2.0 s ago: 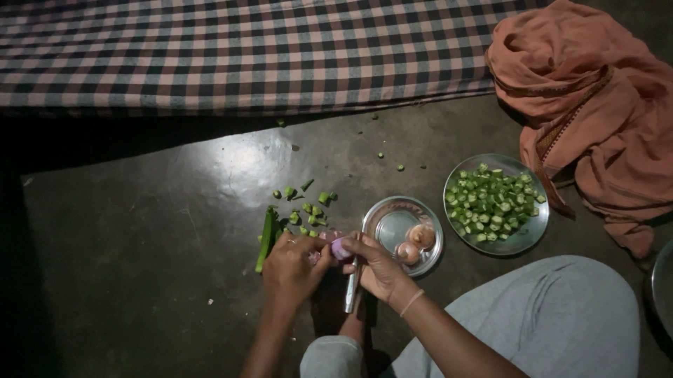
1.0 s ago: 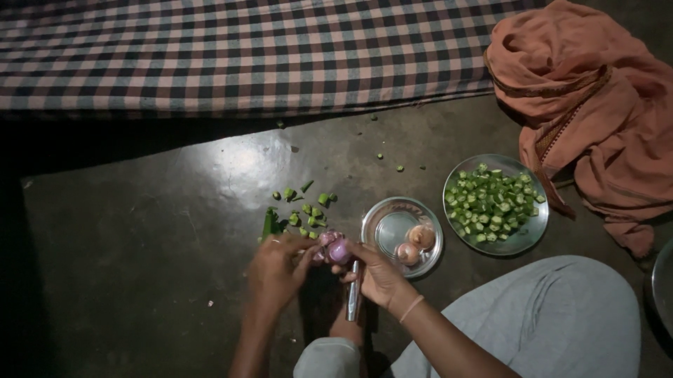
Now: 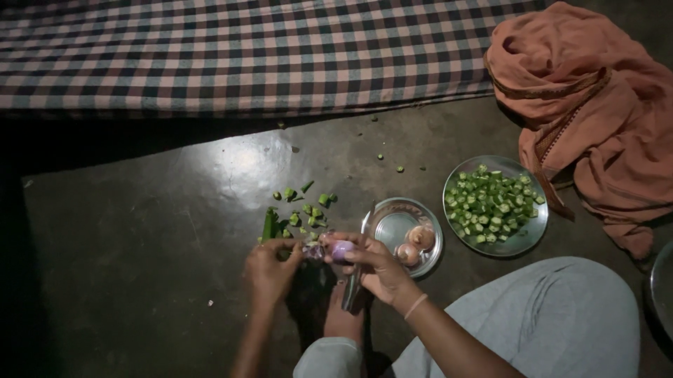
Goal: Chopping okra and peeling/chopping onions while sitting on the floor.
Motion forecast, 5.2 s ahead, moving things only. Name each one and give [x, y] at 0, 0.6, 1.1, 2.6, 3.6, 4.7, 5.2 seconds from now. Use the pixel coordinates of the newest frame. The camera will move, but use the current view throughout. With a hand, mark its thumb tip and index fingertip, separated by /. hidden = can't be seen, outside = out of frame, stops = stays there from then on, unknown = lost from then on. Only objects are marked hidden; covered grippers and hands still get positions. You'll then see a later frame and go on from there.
purple peeled onion: [342, 251] [341, 246] [337, 249] [333, 242] [335, 247] [393, 215] [393, 215]
small pale onion: [408, 254] [408, 254] [408, 254] [408, 254] [408, 254] [402, 252] [395, 226]
left hand: [300, 247]/[295, 241] [329, 250]/[328, 236] [328, 250]/[323, 246] [336, 256]/[326, 222] [323, 246]/[321, 217] [263, 251]/[260, 222] [309, 238]/[306, 216]
right hand: [347, 254]/[333, 238] [341, 259]/[336, 233] [336, 266]/[338, 237] [347, 234]/[336, 243] [347, 245]/[338, 251] [407, 230]/[419, 222] [389, 233]/[406, 214]

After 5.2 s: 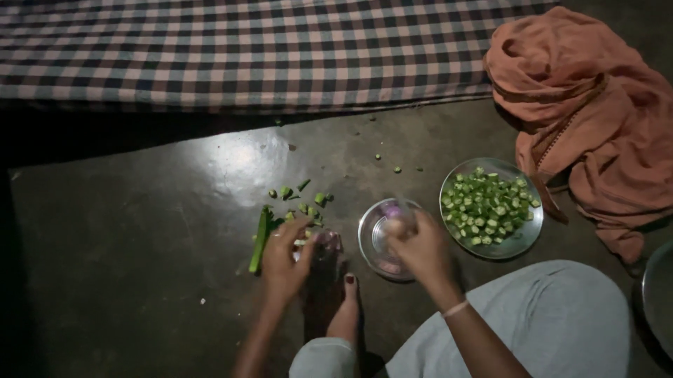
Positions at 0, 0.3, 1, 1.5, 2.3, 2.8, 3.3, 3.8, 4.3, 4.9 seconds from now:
small pale onion: [396, 228] [325, 245] [311, 258] [318, 254] [313, 245] stops
steel knife: hidden [365, 272] [334, 253] [331, 245] [330, 244] hidden hidden hidden hidden [332, 241]
left hand: [311, 238]/[308, 216] [315, 251]/[322, 229] [304, 266]/[310, 243] [312, 262]/[317, 242] [305, 249]/[307, 232] [303, 243]/[312, 233] [294, 242]/[306, 231] [296, 240]/[307, 230] [297, 240]/[304, 245] [297, 237]/[304, 234]
right hand: [389, 235]/[406, 216] [330, 232]/[338, 238] [312, 269]/[331, 246] [317, 263]/[329, 242] [313, 263]/[325, 237] [310, 260]/[323, 254] [308, 255]/[320, 247] [311, 257]/[327, 251] [311, 255]/[333, 245] [313, 254]/[331, 246]

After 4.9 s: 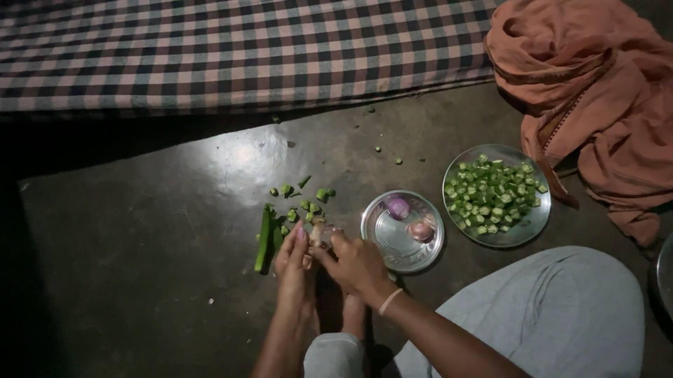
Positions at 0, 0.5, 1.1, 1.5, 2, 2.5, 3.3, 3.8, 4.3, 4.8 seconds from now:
small pale onion: [314, 238] [313, 241] [308, 239] [305, 235] [311, 240] [312, 241] [310, 244] [292, 236] [293, 242] [287, 243]
steel knife: [332, 237] [331, 236] [330, 235] [329, 234] hidden hidden hidden [324, 236] [343, 274] [332, 302]
left hand: [298, 235]/[305, 231] [299, 239]/[313, 231] [298, 240]/[305, 226] [297, 238]/[303, 224] [298, 241]/[304, 233] [298, 238]/[309, 232] [299, 239]/[307, 235] [281, 237]/[288, 222] [275, 242]/[288, 225] [275, 242]/[280, 223]
right hand: [314, 251]/[333, 242] [310, 254]/[330, 236] [309, 252]/[332, 246] [307, 250]/[328, 257] [314, 247]/[335, 255] [311, 254]/[337, 250] [314, 249]/[339, 250] [327, 238]/[331, 259] [339, 227]/[336, 268] [327, 273]/[323, 306]

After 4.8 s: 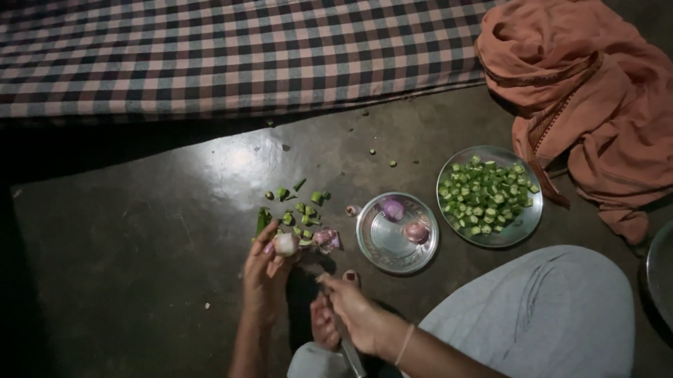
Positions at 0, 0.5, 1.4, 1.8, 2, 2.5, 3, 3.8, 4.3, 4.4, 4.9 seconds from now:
small pale onion: [285, 245] [280, 239] [327, 246] [330, 246] [330, 246] [330, 249] [340, 246] [345, 250] [343, 254] [343, 252] [339, 256]
steel knife: [330, 303] [341, 290] [358, 271] [359, 266] [359, 266] [360, 269] [364, 259] stops
left hand: [272, 244]/[278, 225] [262, 239]/[273, 220] [309, 250]/[309, 230] [314, 251]/[316, 228] [316, 253]/[315, 226] [305, 249]/[304, 224] [295, 246]/[302, 226] [330, 257]/[328, 240] [293, 243]/[294, 231] [290, 245]/[289, 225] [340, 274]/[336, 239]
right hand: [325, 274]/[321, 308] [330, 250]/[316, 283] [327, 259]/[325, 238] [327, 260]/[328, 238] [327, 260]/[329, 237] [334, 263]/[328, 239] [348, 261]/[335, 233] [343, 264]/[337, 236] [349, 270]/[339, 237] [351, 267]/[341, 237] [348, 265]/[338, 243]

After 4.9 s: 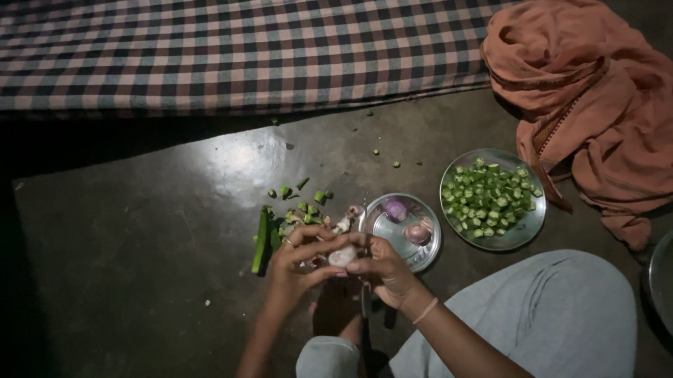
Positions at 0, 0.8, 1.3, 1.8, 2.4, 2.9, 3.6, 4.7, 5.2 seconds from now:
steel knife: [365, 258] [367, 260] [369, 259] [368, 260] [367, 261] [367, 253] [367, 253] [368, 249] [372, 246]
left hand: [342, 273]/[339, 238] [333, 255]/[339, 247] [332, 266]/[341, 250] [331, 265]/[338, 251] [300, 246]/[294, 238] [324, 262]/[326, 243] [322, 253]/[321, 245] [298, 241]/[295, 252] [330, 252]/[330, 238]

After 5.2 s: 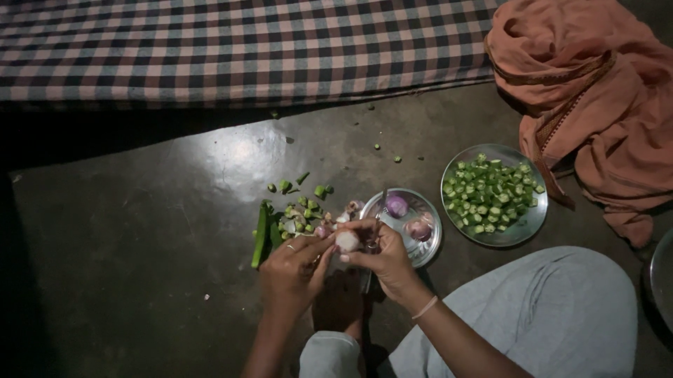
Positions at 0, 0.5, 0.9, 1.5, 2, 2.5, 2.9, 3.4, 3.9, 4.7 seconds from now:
left hand: [331, 249]/[332, 235] [328, 247]/[322, 242] [279, 251]/[284, 246] [301, 247]/[301, 223] [340, 248]/[340, 231] [338, 245]/[338, 235] [338, 246]/[332, 239] [331, 242]/[325, 239] [289, 238]/[285, 234] [333, 250]/[333, 228]
right hand: [346, 258]/[344, 228] [344, 259]/[346, 232] [356, 258]/[346, 227] [361, 245]/[343, 226] [364, 240]/[351, 230] [352, 253]/[350, 231] [351, 254]/[349, 231] [353, 259]/[346, 231] [356, 265]/[347, 231] [347, 265]/[347, 234]

